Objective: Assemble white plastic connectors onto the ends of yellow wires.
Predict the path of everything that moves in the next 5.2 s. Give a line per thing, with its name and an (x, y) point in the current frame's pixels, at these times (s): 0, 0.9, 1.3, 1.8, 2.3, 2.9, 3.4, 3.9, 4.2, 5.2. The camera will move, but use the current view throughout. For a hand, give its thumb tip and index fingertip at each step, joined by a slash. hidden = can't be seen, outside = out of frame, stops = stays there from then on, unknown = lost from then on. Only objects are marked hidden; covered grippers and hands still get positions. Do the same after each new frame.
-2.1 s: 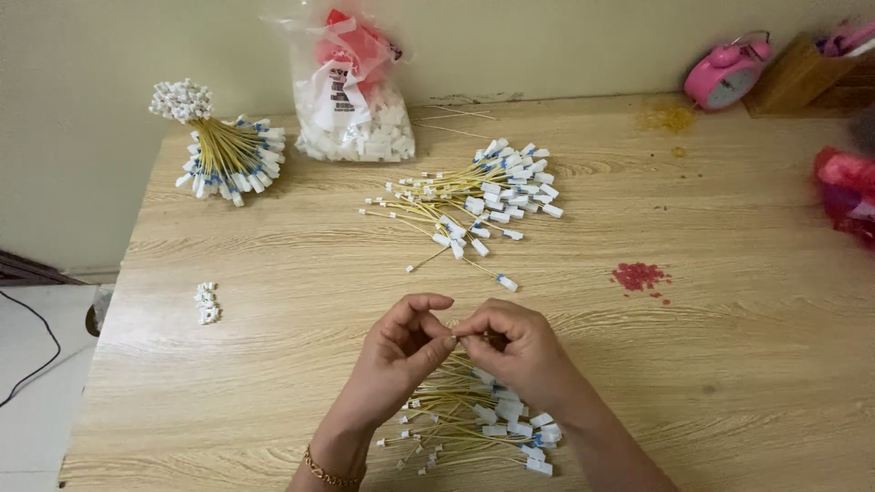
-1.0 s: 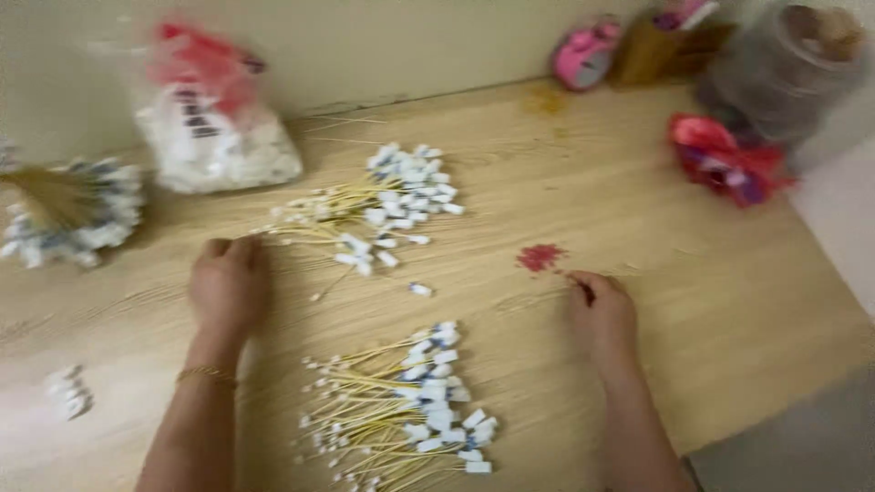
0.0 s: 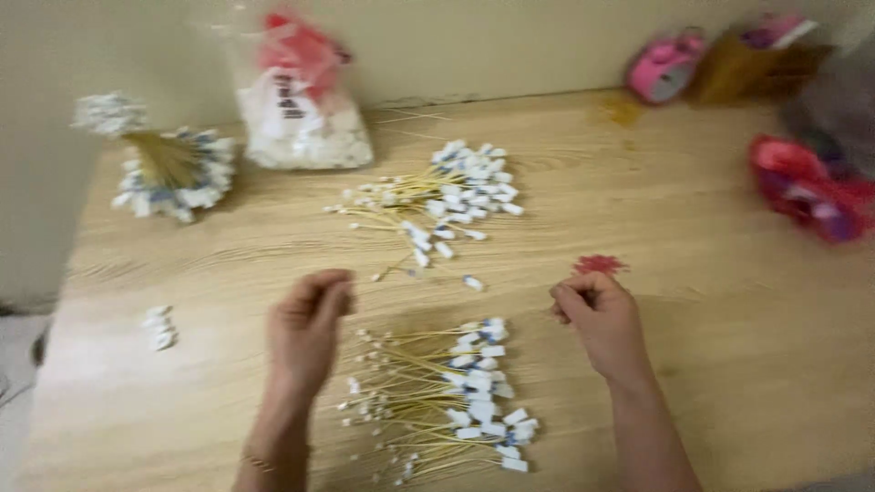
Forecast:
yellow wire with white connectors: (383, 272) (456, 331) (458, 332) (458, 339) (455, 346) (436, 335) hidden hidden hidden hidden
yellow wire with white connectors: hidden hidden hidden hidden (387, 230) (387, 230) (369, 222) (415, 262) (433, 289) (450, 325)
left hand: (341, 289)/(347, 279) (415, 324)/(417, 315) (421, 332)/(415, 311) (415, 336)/(410, 310) (412, 349)/(413, 325) (348, 275)/(345, 263) (353, 236)/(348, 235) (398, 283)/(396, 279) (405, 299)/(405, 298) (412, 316)/(408, 294)
right hand: (560, 289)/(560, 292) (431, 333)/(435, 322) (430, 340)/(432, 329) (431, 346)/(428, 336) (433, 349)/(427, 343) (569, 277)/(575, 273) (566, 281)/(573, 283) (488, 303)/(481, 292) (440, 316)/(436, 305) (428, 324)/(422, 316)

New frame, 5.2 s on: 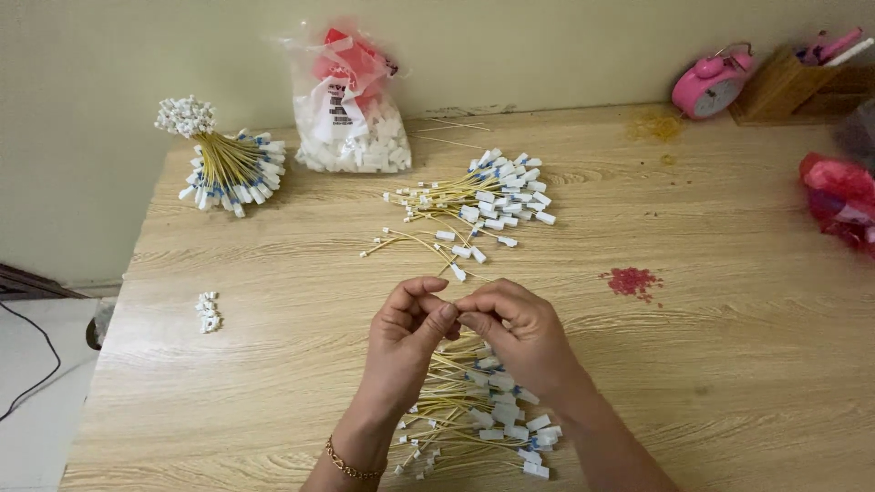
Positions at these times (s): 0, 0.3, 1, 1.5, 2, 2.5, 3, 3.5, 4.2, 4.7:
yellow wire with white connectors: (489, 317) (493, 318) (458, 332) (481, 315) (486, 315) (479, 316) (484, 317) (486, 318) (482, 311) (481, 309)
left hand: (449, 308)/(445, 287) (456, 315)/(454, 294) (422, 345)/(414, 341) (439, 323)/(441, 306) (442, 322)/(444, 311) (442, 307)/(447, 295) (440, 308)/(438, 288) (447, 316)/(443, 291) (444, 312)/(442, 289) (446, 305)/(444, 284)
right hand: (464, 317)/(459, 308) (472, 316)/(464, 311) (464, 337)/(471, 327) (542, 284)/(542, 282) (605, 263)/(610, 262) (521, 288)/(525, 286) (464, 311)/(461, 303) (461, 314)/(462, 307) (458, 319)/(457, 308) (456, 310)/(455, 300)

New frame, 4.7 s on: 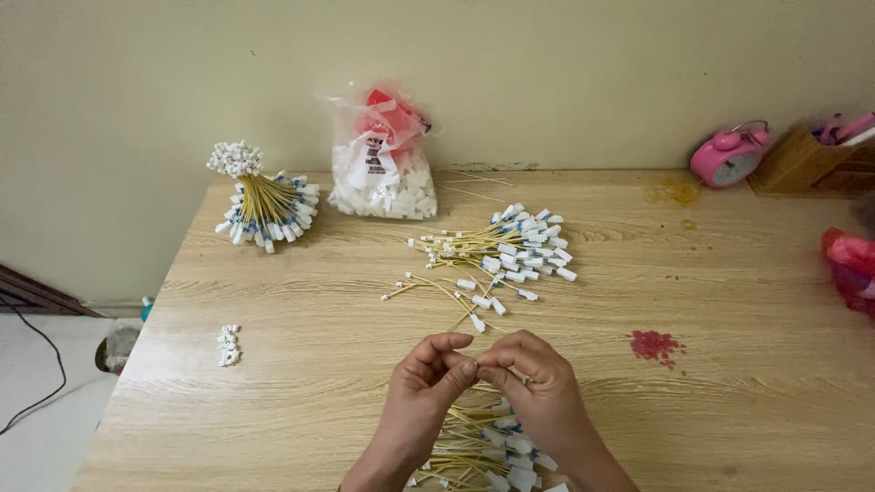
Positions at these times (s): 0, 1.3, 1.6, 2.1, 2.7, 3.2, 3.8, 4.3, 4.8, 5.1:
yellow wire with white connectors: (506, 373) (508, 373) (487, 379) (471, 387) hidden hidden hidden hidden hidden hidden
yellow wire with white connectors: (440, 282) (440, 282) (440, 282) (441, 283) (474, 290) (476, 336) (486, 371) (493, 403) (503, 396) (506, 396)
left hand: (471, 366)/(469, 343) (470, 368)/(472, 342) (443, 391)/(448, 374) (404, 280)/(407, 265) (425, 291)/(418, 286) (434, 342)/(427, 336) (446, 365)/(449, 359) (452, 373)/(457, 363) (459, 381)/(457, 359) (463, 384)/(462, 362)
right hand: (481, 372)/(481, 362) (490, 373)/(483, 368) (464, 393)/(463, 387) (519, 385)/(520, 380) (651, 380)/(643, 361) (623, 371)/(628, 366) (597, 366)/(604, 365) (490, 398)/(480, 393) (484, 387)/(481, 381) (480, 387)/(481, 378)

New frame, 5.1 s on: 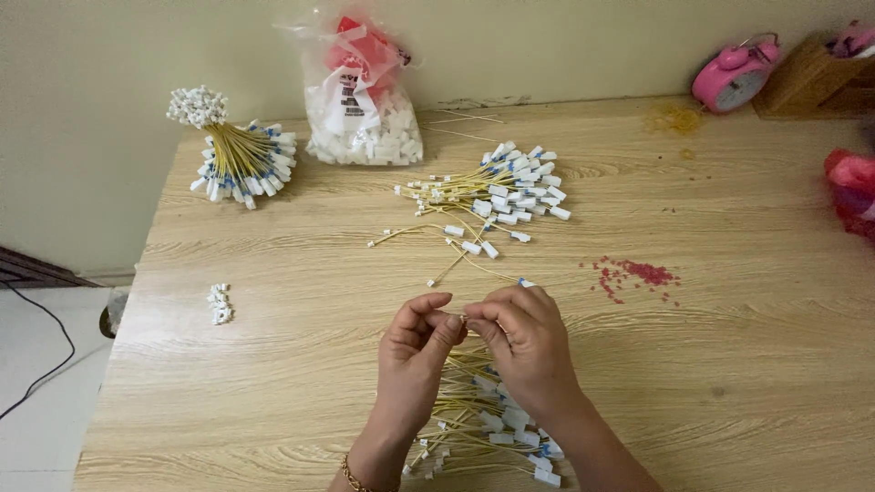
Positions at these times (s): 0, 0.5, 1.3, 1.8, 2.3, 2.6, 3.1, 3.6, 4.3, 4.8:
yellow wire with white connectors: (496, 328) (497, 330) (492, 331) (496, 332) (498, 337) (491, 335) (469, 334) (476, 334) hidden hidden
yellow wire with white connectors: (421, 225) (421, 225) (421, 225) (421, 225) (421, 225) (421, 225) (421, 225) (424, 232) (462, 275) (495, 306)
left hand: (454, 320)/(451, 300) (456, 324)/(454, 300) (451, 323)/(449, 297) (459, 324)/(457, 298) (460, 339)/(457, 311) (445, 347)/(445, 317) (426, 334)/(425, 321) (375, 247)/(371, 246) (423, 297)/(426, 290) (456, 316)/(461, 310)
right hand: (469, 321)/(470, 313) (466, 330)/(473, 323) (469, 331)/(463, 322) (475, 333)/(468, 321) (474, 340)/(466, 333) (459, 347)/(451, 340) (478, 336)/(473, 332) (611, 308)/(611, 297) (594, 286)/(599, 286) (566, 297)/(564, 297)

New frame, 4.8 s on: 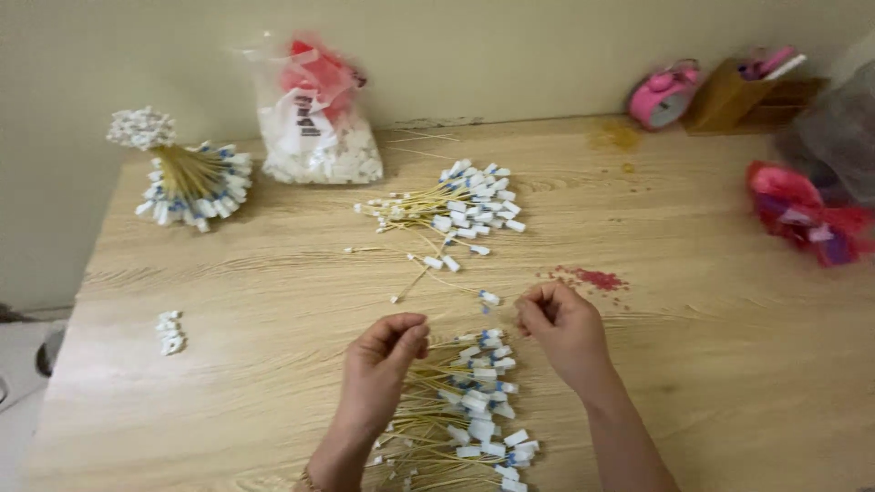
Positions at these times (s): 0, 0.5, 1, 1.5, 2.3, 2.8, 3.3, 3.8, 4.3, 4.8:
yellow wire with white connectors: (458, 317) (458, 340) (459, 345) (461, 347) (430, 354) (448, 343) hidden hidden hidden hidden
yellow wire with white connectors: (390, 250) (390, 250) (390, 250) (390, 250) (390, 250) (399, 247) (401, 252) (451, 336) (465, 333) (464, 339)
left hand: (418, 330)/(423, 323) (418, 333)/(424, 325) (424, 343)/(418, 323) (425, 345)/(420, 319) (398, 366)/(402, 344) (357, 252)/(353, 240) (355, 257)/(350, 255) (412, 313)/(416, 306) (426, 329)/(421, 310) (426, 337)/(420, 312)
right hand: (524, 304)/(522, 304) (443, 340)/(437, 331) (436, 343)/(435, 333) (436, 351)/(438, 339) (448, 342)/(443, 336) (557, 279)/(559, 276) (542, 274)/(551, 277) (458, 323)/(447, 313) (445, 332)/(443, 323) (439, 339)/(441, 328)

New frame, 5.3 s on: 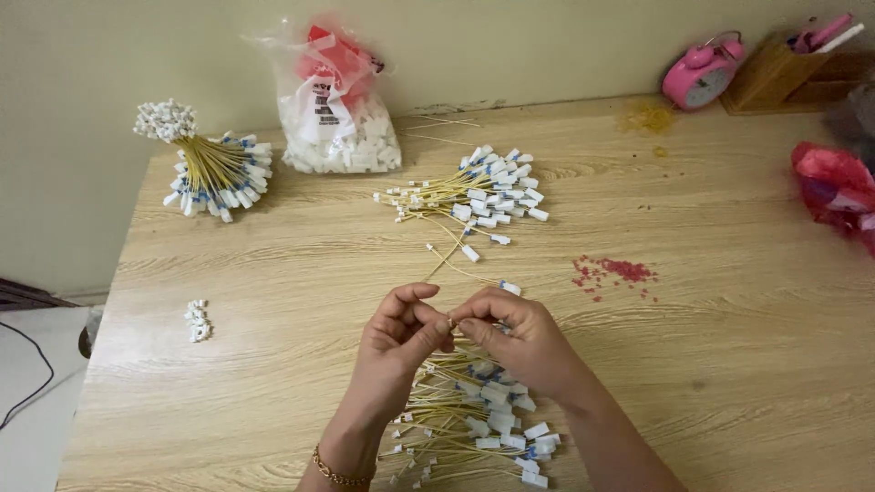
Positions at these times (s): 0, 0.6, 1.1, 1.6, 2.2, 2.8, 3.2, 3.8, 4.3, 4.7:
yellow wire with white connectors: (484, 325) (479, 345) (481, 340) hidden hidden hidden hidden hidden hidden hidden
yellow wire with white connectors: (451, 253) (451, 253) (457, 250) (450, 253) (443, 277) (455, 308) (471, 318) (476, 325) (483, 332) (493, 324)
left hand: (440, 324)/(435, 294) (426, 338)/(427, 312) (420, 287)/(406, 278) (413, 273)/(409, 272) (405, 287)/(406, 280) (416, 304)/(417, 290) (431, 317)/(426, 293) (438, 325)/(435, 297) (442, 333)/(440, 299) (433, 339)/(436, 311)
right hand: (462, 331)/(456, 323) (455, 338)/(450, 333) (613, 295)/(616, 287) (582, 274)/(589, 271) (549, 282)/(554, 282) (456, 315)/(445, 305) (447, 311)/(446, 303) (448, 330)/(450, 321) (463, 335)/(454, 331) (463, 343)/(457, 332)

